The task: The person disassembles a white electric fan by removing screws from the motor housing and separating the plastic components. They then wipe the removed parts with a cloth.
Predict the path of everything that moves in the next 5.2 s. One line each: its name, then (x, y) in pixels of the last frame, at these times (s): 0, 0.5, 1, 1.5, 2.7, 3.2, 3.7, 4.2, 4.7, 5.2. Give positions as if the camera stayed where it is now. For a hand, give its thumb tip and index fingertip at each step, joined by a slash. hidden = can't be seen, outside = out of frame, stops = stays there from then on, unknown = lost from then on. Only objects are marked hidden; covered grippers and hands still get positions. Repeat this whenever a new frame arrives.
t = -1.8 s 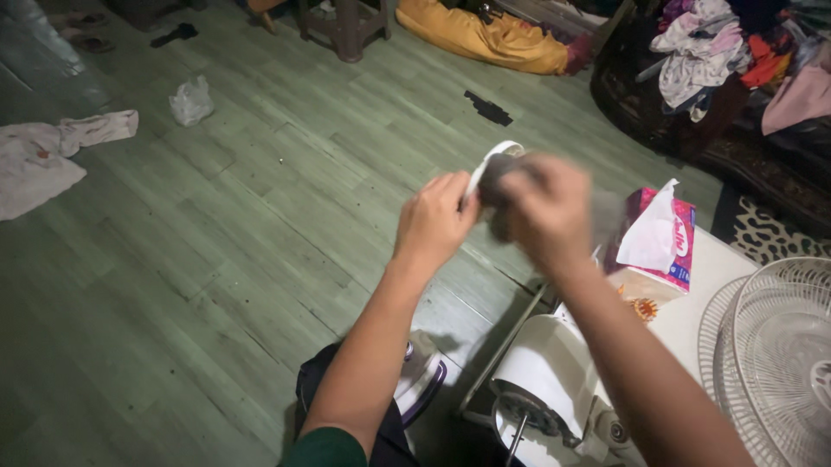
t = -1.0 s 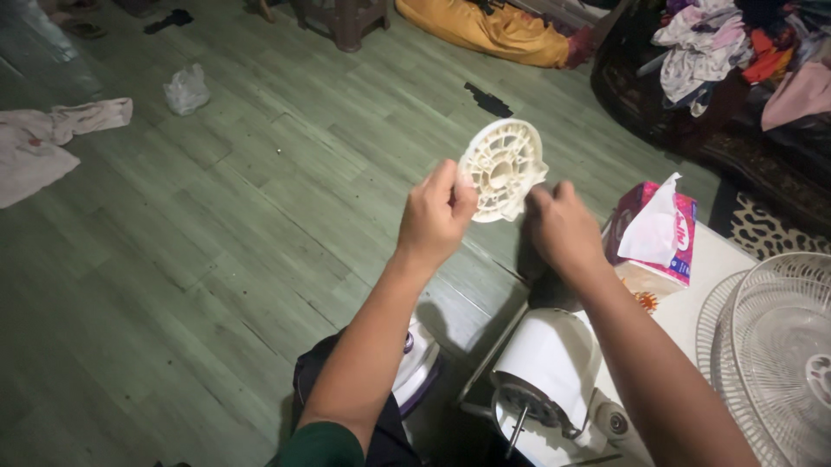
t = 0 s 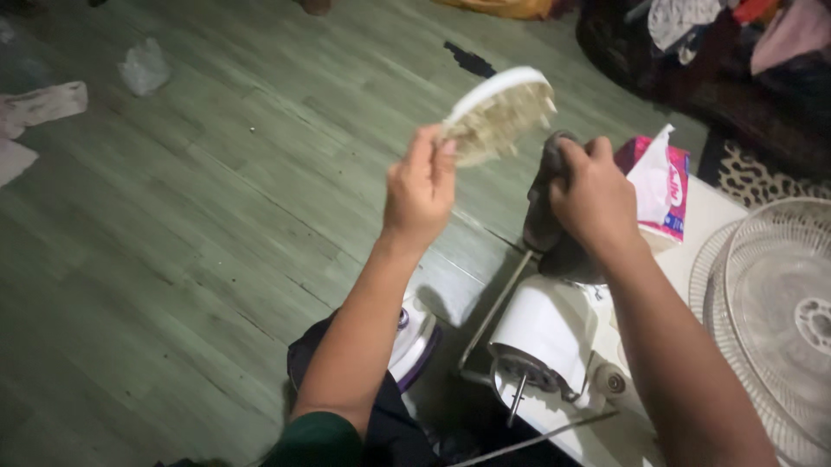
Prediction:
round cream plastic motor cover plate: (499, 117) (527, 130) (524, 148) (512, 144) (470, 148) (508, 175) (514, 174) (492, 165) (488, 169) (480, 168)
gray cleaning cloth: (552, 210) (557, 199) (545, 204) (514, 203) (532, 231) (533, 243) (519, 236) (480, 257) (493, 255) (514, 245)
left hand: (449, 144)/(446, 131) (493, 149)/(493, 140) (484, 183)/(481, 174) (484, 188)/(479, 179) (455, 181)/(440, 180) (486, 194)/(477, 181) (480, 195)/(476, 181) (465, 192)/(458, 192) (466, 198)/(459, 196) (463, 188)/(461, 184)
right hand: (559, 182)/(561, 143) (576, 208)/(589, 162) (557, 206)/(567, 186) (526, 199)/(515, 155) (555, 227)/(581, 190) (535, 232)/(544, 188) (527, 219)/(530, 182) (484, 241)/(481, 216) (498, 239)/(491, 214) (518, 219)/(513, 196)

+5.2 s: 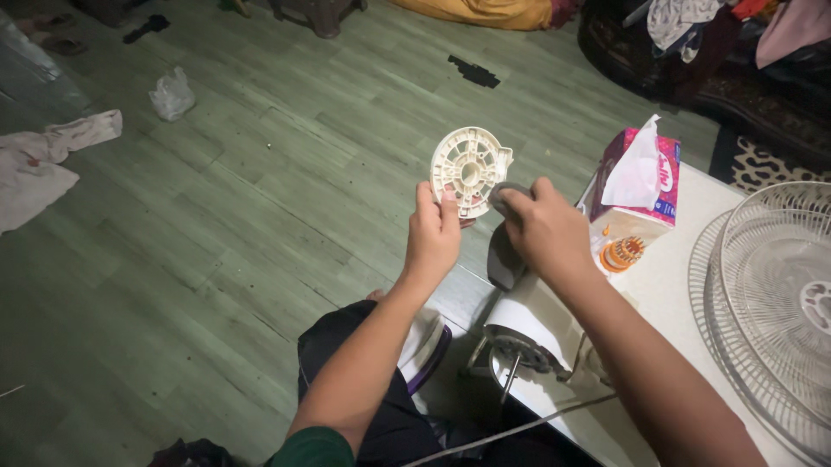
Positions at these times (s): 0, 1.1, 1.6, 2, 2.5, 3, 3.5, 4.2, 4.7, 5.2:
round cream plastic motor cover plate: (469, 171) (493, 194) (456, 189) (501, 172) (488, 191) (488, 272) (521, 293) (673, 324) (667, 333) (659, 324)
gray cleaning cloth: (505, 244) (491, 240) (510, 247) (501, 238) (504, 225) (634, 223) outside (793, 404) (780, 388) (783, 386)
left hand: (453, 190)/(452, 187) (471, 214)/(468, 194) (429, 184)/(423, 172) (488, 220)/(480, 184) (462, 217)/(469, 185) (459, 213)/(466, 198) (502, 205)/(518, 208) (694, 243)/(669, 252) (706, 274)/(664, 288) (685, 260)/(646, 268)
right hand: (509, 218)/(502, 196) (497, 227)/(490, 192) (519, 227)/(514, 194) (506, 223)/(506, 184) (519, 214)/(522, 174) (670, 223)/(674, 191) outside outside (819, 396)/outside (822, 399)/outside

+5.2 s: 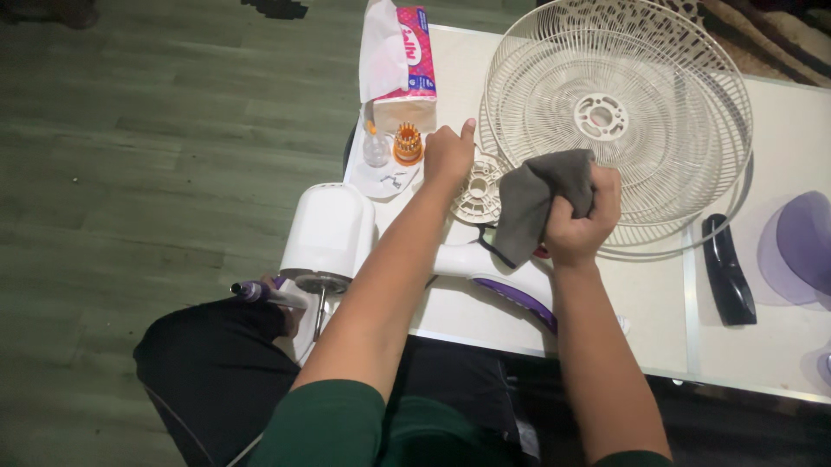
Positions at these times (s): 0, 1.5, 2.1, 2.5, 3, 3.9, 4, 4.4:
round cream plastic motor cover plate: (479, 188) (462, 179) stops
gray cleaning cloth: (536, 198) (502, 230) (494, 221) (491, 224) (496, 220) (500, 209) stops
white vented plastic motor housing: (330, 232) (336, 228) (337, 223) (336, 219) (311, 194) (252, 185) (248, 181) (205, 145)
left hand: (472, 119)/(454, 142) (317, 203)/(323, 196) (323, 201)/(321, 188) (327, 200)/(322, 186) (291, 173)/(294, 175) (214, 180)/(271, 172) (209, 178)/(264, 171) (204, 157)/(176, 163)
right hand: (567, 194)/(578, 171) (414, 290)/(410, 233) (418, 253)/(406, 234) (418, 276)/(402, 248) (422, 273)/(401, 244) (426, 258)/(415, 222) (424, 260)/(413, 218) (422, 256)/(422, 211)

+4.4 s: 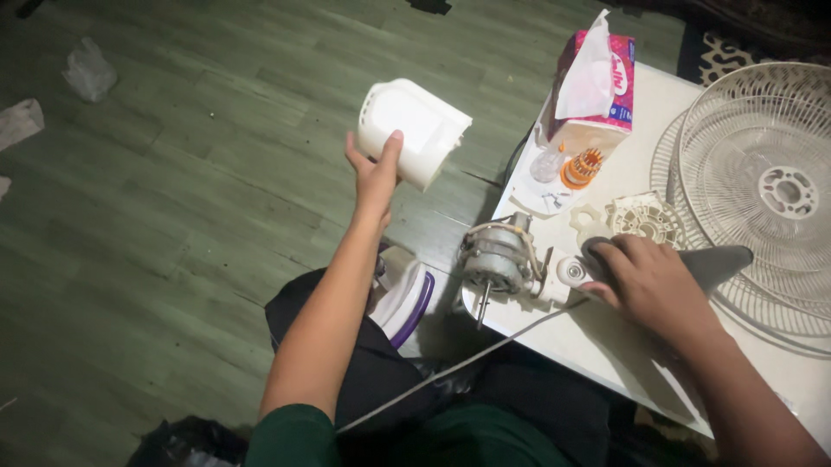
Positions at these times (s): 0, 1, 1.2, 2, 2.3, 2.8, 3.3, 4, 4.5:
gray cleaning cloth: (701, 266) (756, 192) (646, 144) (454, 117) (449, 144) (503, 130) (418, 216) (402, 193) (431, 157)
white vented plastic motor housing: (410, 130) (423, 89) (418, 81) (298, 118) (413, 86) (366, 105) (401, 119) (365, 110) (322, 108)
left hand: (395, 138)/(353, 134) (424, 117)/(347, 84) (421, 108)/(332, 87) (319, 122)/(249, 150) (431, 136)/(362, 81) (312, 120)/(354, 87) (369, 123)/(351, 123) (336, 118)/(313, 121) (336, 110)/(254, 119)
right hand: (586, 290)/(597, 247) (792, 184)/outside (679, 143)/(732, 116) (476, 94)/(494, 67) (451, 111)/(461, 88) (536, 113)/(569, 52) (424, 195)/(418, 178) (414, 180)/(373, 154) (443, 163)/(430, 139)

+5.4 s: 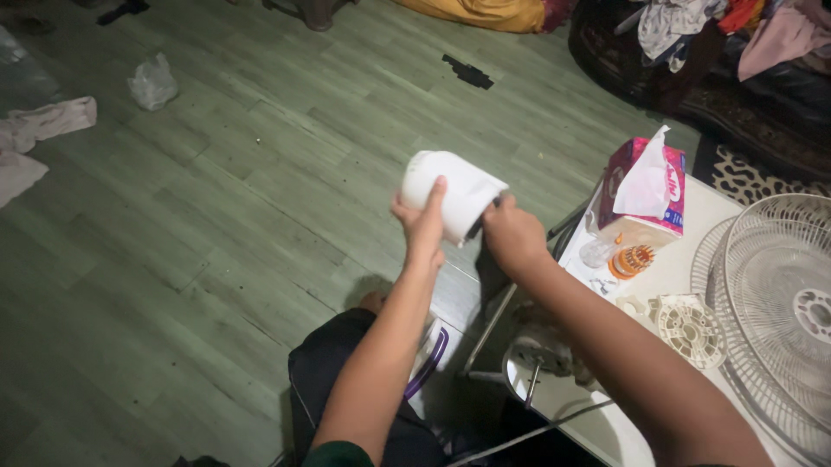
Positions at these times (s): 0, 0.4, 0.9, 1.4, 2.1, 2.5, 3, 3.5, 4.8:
gray cleaning cloth: (488, 253) (521, 247) (483, 271) (513, 281) (501, 299) (515, 227) (499, 297) (528, 248) (507, 291)
white vented plastic motor housing: (451, 193) (401, 170) (467, 196) (469, 200) (438, 193) (387, 165) (481, 210) (391, 160) (511, 215)
left hand: (441, 179)/(399, 187) (347, 172)/(391, 166) (425, 183)/(405, 172) (415, 204)/(403, 162) (406, 198)/(386, 154) (375, 180)/(318, 141) (458, 207)/(439, 159) (354, 164)/(346, 158) (496, 257)/(472, 165)
right hand: (496, 224)/(496, 214) (530, 221)/(525, 198) (453, 224)/(441, 204) (488, 203)/(478, 187) (477, 242)/(465, 233) (533, 219)/(514, 190) (466, 242)/(454, 214) (525, 232)/(524, 225) (491, 247)/(486, 211)

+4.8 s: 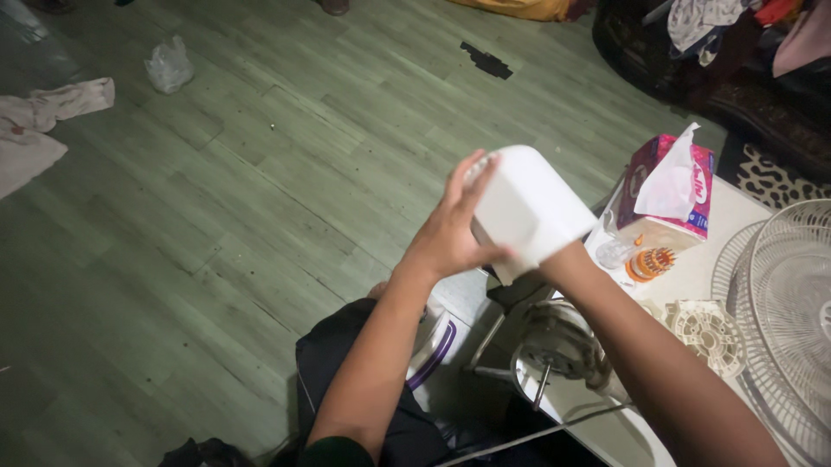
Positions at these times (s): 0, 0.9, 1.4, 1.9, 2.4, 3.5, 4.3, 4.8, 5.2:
gray cleaning cloth: (519, 288) (524, 229) (591, 209) (478, 309) (474, 272) hidden (447, 277) (507, 265) (471, 287)
white vented plastic motor housing: (530, 210) (444, 163) (406, 165) (500, 205) (488, 194) (463, 177) (369, 154) (415, 162) (499, 174)
left hand: (512, 253)/(491, 156) (399, 160)/(429, 154) (368, 158)/(397, 143) (451, 181)/(460, 158) (432, 175)/(448, 163) (429, 171)/(428, 162) (323, 164)/(363, 138) (363, 168)/(414, 144) (441, 186)/(455, 164)
right hand: (505, 241)/(502, 204) (550, 207)/(546, 174) (624, 193)/(635, 162) (494, 220)/(497, 196) (462, 234)/(462, 197) (459, 239)/(447, 223) (470, 297)/(444, 263) (529, 243)/(528, 211) (481, 223)/(479, 214)

